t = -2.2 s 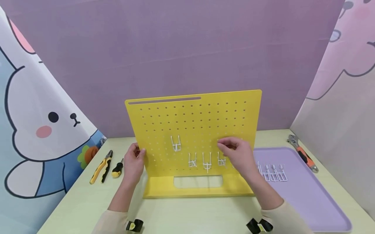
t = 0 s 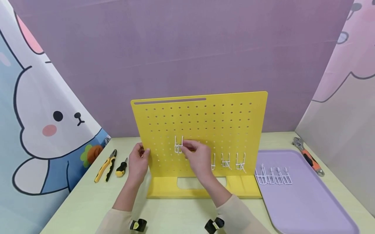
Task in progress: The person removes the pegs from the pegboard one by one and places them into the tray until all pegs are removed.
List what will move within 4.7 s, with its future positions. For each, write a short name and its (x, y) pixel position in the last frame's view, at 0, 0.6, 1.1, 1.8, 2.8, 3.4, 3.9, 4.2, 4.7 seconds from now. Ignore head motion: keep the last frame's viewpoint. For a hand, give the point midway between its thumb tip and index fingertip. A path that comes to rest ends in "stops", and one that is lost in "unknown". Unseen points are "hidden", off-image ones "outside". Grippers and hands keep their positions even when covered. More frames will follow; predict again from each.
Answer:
white wire peg hook: (179, 146) (179, 146) (176, 146) (195, 150) (222, 155) (237, 157) (253, 159) (264, 161) (274, 162)
right hand: (179, 145) (180, 144) (178, 146) (197, 149) (225, 153) (240, 155) (256, 158) (265, 159) (275, 160)

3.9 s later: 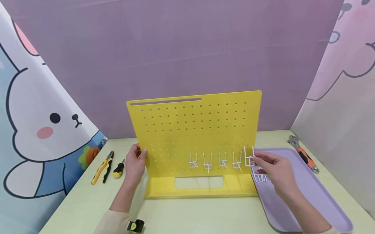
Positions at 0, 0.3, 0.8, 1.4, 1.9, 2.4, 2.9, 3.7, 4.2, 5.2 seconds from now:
white wire peg hook: (249, 158) (259, 160) (269, 160) (283, 161) (291, 164) (293, 171) (292, 175) stops
right hand: (252, 156) (261, 158) (271, 159) (284, 159) (292, 162) (294, 170) (296, 173) (301, 158) (284, 151) (245, 158)

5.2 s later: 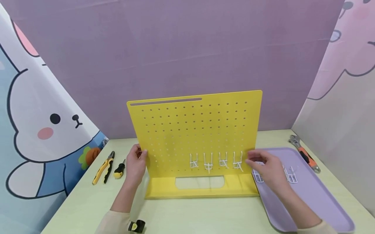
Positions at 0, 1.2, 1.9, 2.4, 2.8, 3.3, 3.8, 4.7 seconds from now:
white wire peg hook: (237, 162) (237, 163) (239, 163) (246, 164) (259, 163) (271, 161) (282, 163) (295, 165)
right hand: (246, 158) (239, 163) (241, 163) (249, 163) (263, 161) (272, 161) (282, 162) (297, 163)

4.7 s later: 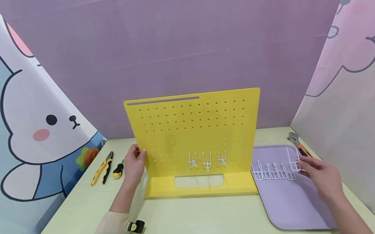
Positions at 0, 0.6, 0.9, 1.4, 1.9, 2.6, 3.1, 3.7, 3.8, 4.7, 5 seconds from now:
white wire peg hook: (294, 162) (302, 163) (304, 164) (303, 169) (301, 173) stops
right hand: (296, 161) (304, 162) (306, 163) (306, 167) (304, 170) (305, 171) (309, 167) (304, 149) (297, 149) (251, 151) (242, 154)

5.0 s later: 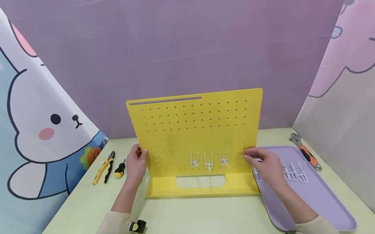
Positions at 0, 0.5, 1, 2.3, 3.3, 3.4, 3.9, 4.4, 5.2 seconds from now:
white wire peg hook: (224, 160) (224, 160) (224, 160) (223, 160) (228, 162) (231, 163) (246, 166) (254, 173) (265, 187)
right hand: (244, 155) (232, 159) (226, 161) (225, 158) (230, 161) (233, 162) (249, 164) (257, 170) (267, 184)

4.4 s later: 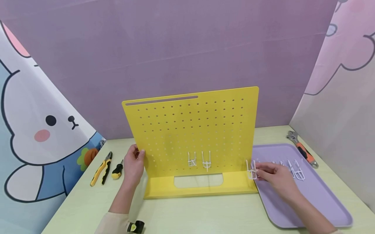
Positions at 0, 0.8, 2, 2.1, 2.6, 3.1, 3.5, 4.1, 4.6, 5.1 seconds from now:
white wire peg hook: (252, 171) (263, 185) (264, 188) stops
right hand: (255, 169) (265, 182) (271, 166) (271, 161) (249, 157) (225, 160) (216, 163) (207, 164) stops

